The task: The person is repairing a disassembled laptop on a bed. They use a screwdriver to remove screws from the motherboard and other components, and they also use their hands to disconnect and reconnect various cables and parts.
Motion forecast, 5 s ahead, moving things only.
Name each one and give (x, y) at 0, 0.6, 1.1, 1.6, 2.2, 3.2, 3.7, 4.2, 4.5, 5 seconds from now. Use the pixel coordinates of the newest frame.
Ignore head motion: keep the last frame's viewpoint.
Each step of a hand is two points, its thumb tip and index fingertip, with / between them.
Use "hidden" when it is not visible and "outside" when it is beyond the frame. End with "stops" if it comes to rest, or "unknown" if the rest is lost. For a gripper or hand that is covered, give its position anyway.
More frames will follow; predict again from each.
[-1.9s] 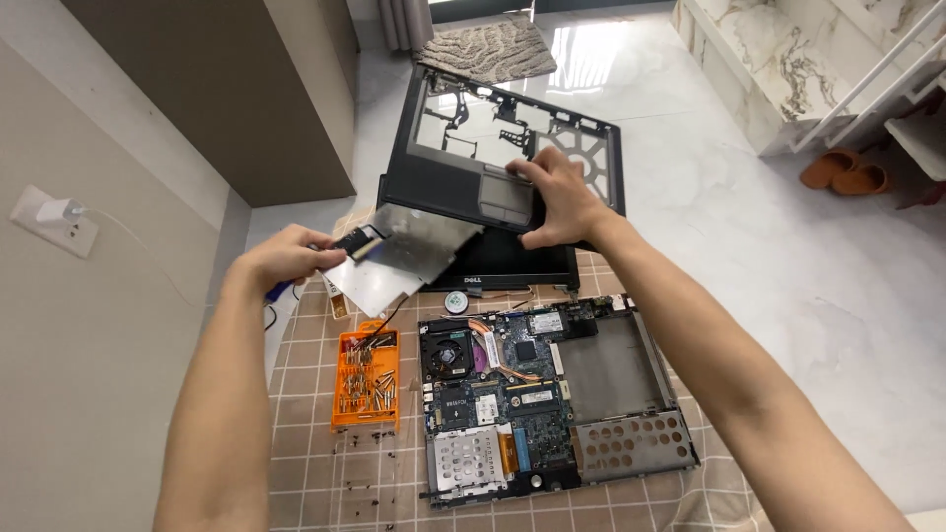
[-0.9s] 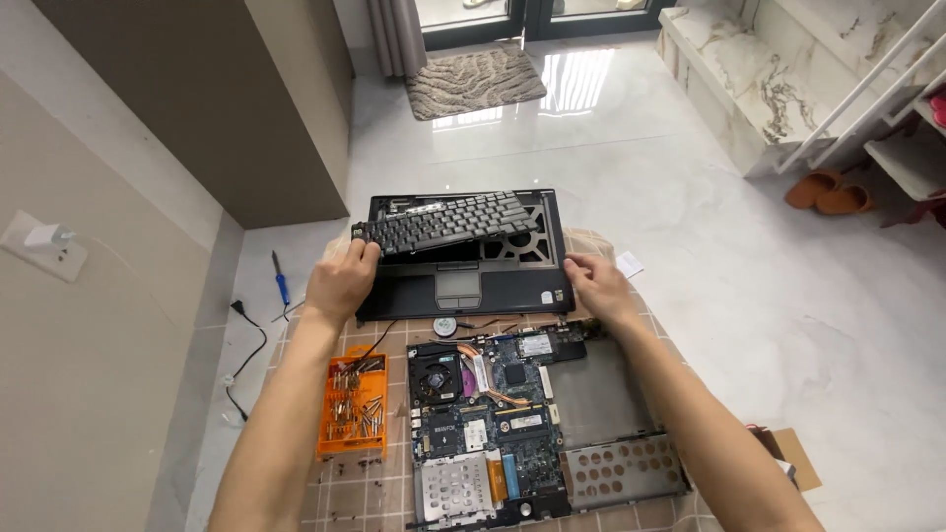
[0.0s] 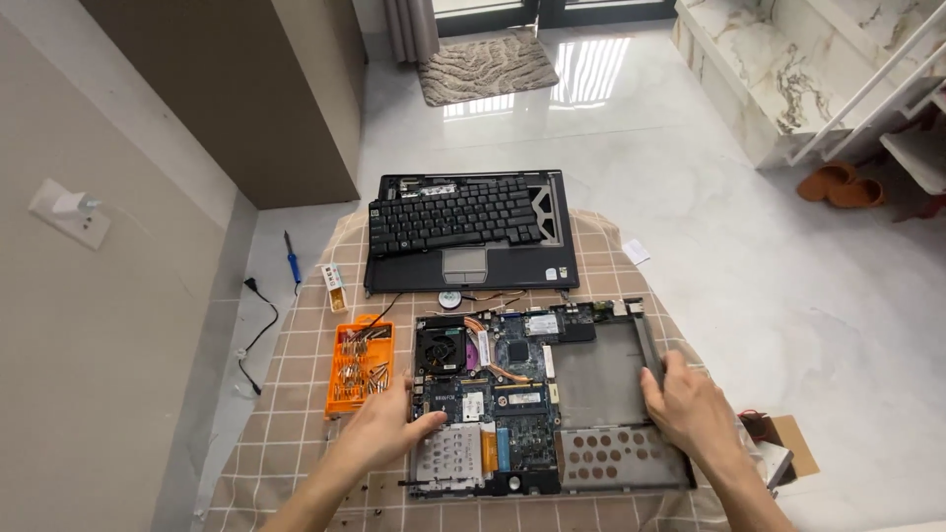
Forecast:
blue-handled screwdriver: hidden hidden hidden hidden (445, 368) (462, 362) (470, 359) (458, 357) (457, 351) (456, 363)
left hand: (448, 420)/(414, 384) (449, 427)/(404, 370) (449, 433)/(410, 376) (433, 431)/(408, 397) (457, 370)/(461, 351) (470, 353)/(469, 347) (466, 364)/(478, 349) (454, 364)/(467, 346) (458, 360)/(460, 344) (443, 358)/(461, 349)
right hand: (645, 369)/(661, 384) (633, 364)/(644, 371) (623, 355)/(644, 362) (617, 368)/(636, 371) (484, 387)/(484, 372) (491, 415)/(496, 410) unknown

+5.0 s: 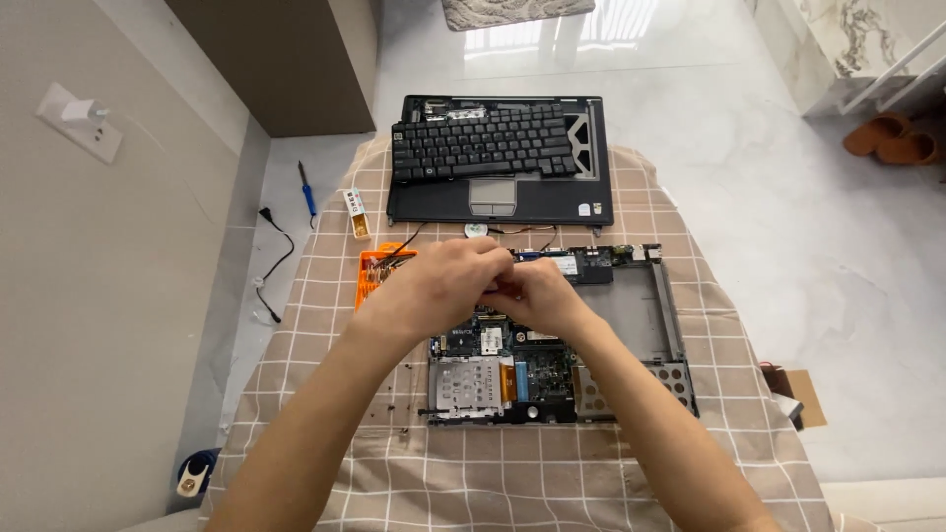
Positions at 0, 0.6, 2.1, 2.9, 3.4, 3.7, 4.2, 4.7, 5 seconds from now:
blue-handled screwdriver: (489, 290) hidden (499, 287) (552, 293) stops
left hand: (479, 281)/(499, 273) (493, 275)/(509, 260) (479, 271)/(485, 262) (527, 288)/(564, 276) (521, 291)/(558, 281) stops
right hand: (483, 299)/(496, 294) (497, 286)/(487, 280) (483, 305)/(489, 274) (538, 303)/(537, 301) (533, 307)/(529, 306) stops

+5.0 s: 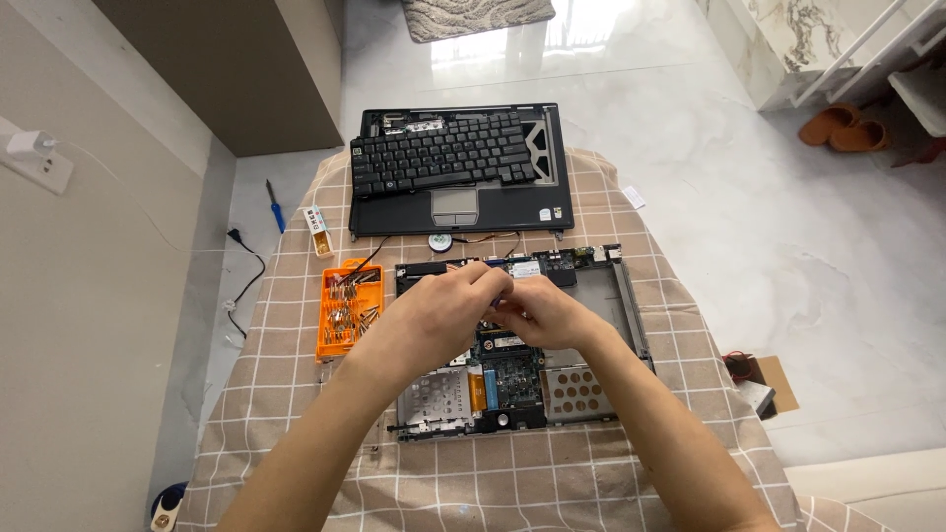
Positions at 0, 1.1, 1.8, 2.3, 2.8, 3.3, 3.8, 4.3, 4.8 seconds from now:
blue-handled screwdriver: (498, 303) hidden hidden hidden (485, 272) hidden hidden hidden hidden
left hand: (471, 304)/(503, 290) (485, 308)/(505, 301) (523, 304)/(516, 274) (482, 289)/(510, 276) (481, 282)/(488, 267) (519, 286)/(502, 270) (482, 274)/(483, 289) (479, 274)/(486, 279) (513, 286)/(500, 267)
right hand: (492, 315)/(484, 315) (492, 316)/(497, 305) (501, 300)/(503, 305) (498, 334)/(498, 314) (527, 290)/(521, 279) (490, 287)/(494, 292) (491, 294)/(497, 292) (492, 294)/(483, 298) (492, 295)/(505, 299)

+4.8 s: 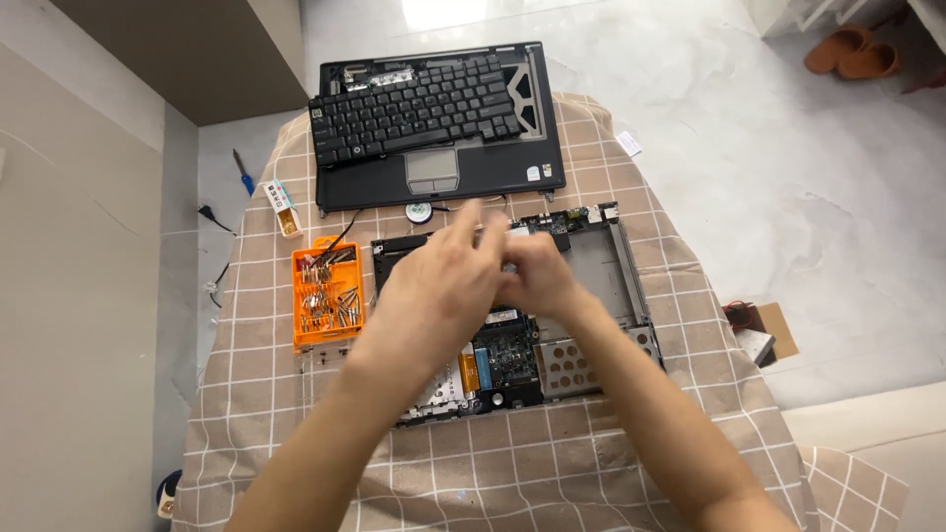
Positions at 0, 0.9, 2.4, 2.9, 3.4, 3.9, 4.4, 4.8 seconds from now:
blue-handled screwdriver: hidden (435, 255) (482, 251) (482, 255) (486, 268) hidden hidden hidden
left hand: (496, 268)/(479, 246) (437, 263)/(437, 252) (513, 273)/(476, 248) (508, 273)/(484, 244) (486, 282)/(486, 264) (476, 265)/(486, 268) (477, 275)/(476, 265) (479, 266)/(454, 255)
right hand: (476, 273)/(490, 276) (555, 256)/(553, 242) (551, 258)/(548, 248) (478, 279)/(491, 286) (471, 282)/(486, 285) (472, 289)/(475, 285) (467, 292)/(471, 294) (453, 293)/(470, 277)

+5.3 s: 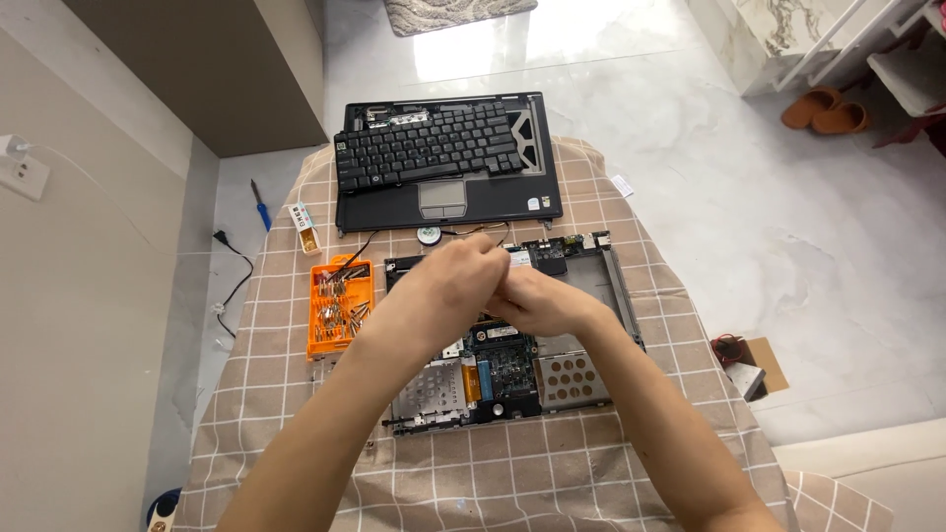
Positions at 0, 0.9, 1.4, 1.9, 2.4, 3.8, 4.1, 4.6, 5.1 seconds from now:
blue-handled screwdriver: hidden (443, 237) (446, 244) (445, 242) (443, 244) hidden hidden (442, 221) (420, 213)
left hand: (475, 284)/(488, 279) (434, 236)/(455, 227) (437, 244)/(456, 236) (434, 244)/(453, 236) (433, 247)/(452, 235) (425, 201)/(425, 212) (443, 208)/(428, 202) (430, 224)/(434, 207) (411, 217)/(425, 219)
right hand: (486, 303)/(473, 298) (443, 251)/(440, 246) (445, 260)/(442, 256) (444, 258)/(439, 258) (445, 261)/(440, 257) (431, 239)/(442, 234) (440, 233)/(445, 238) (434, 231)/(443, 235) (417, 235)/(439, 229)

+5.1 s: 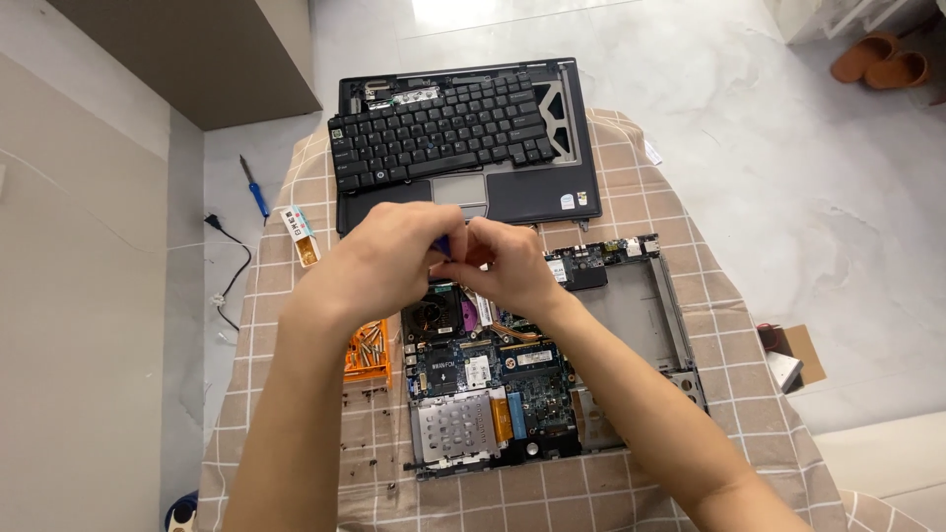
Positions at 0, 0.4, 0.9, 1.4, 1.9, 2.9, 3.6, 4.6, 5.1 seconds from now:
blue-handled screwdriver: (442, 245) hidden hidden hidden (462, 274) hidden (486, 240) (523, 272) (520, 274)
left hand: (433, 258)/(452, 262) (465, 249)/(437, 245) (469, 274)/(468, 234) (471, 233)/(438, 247) (450, 257)/(433, 248) (482, 255)/(441, 250) (496, 268)/(468, 243) (511, 283)/(536, 265) (517, 286)/(533, 260)
right hand: (438, 267)/(466, 259) (459, 265)/(453, 263) (462, 274)/(469, 273) (447, 265)/(464, 270) (437, 286)/(446, 258) (442, 280)/(452, 280) (481, 285)/(473, 271) (508, 293)/(513, 286) (510, 294)/(514, 286)

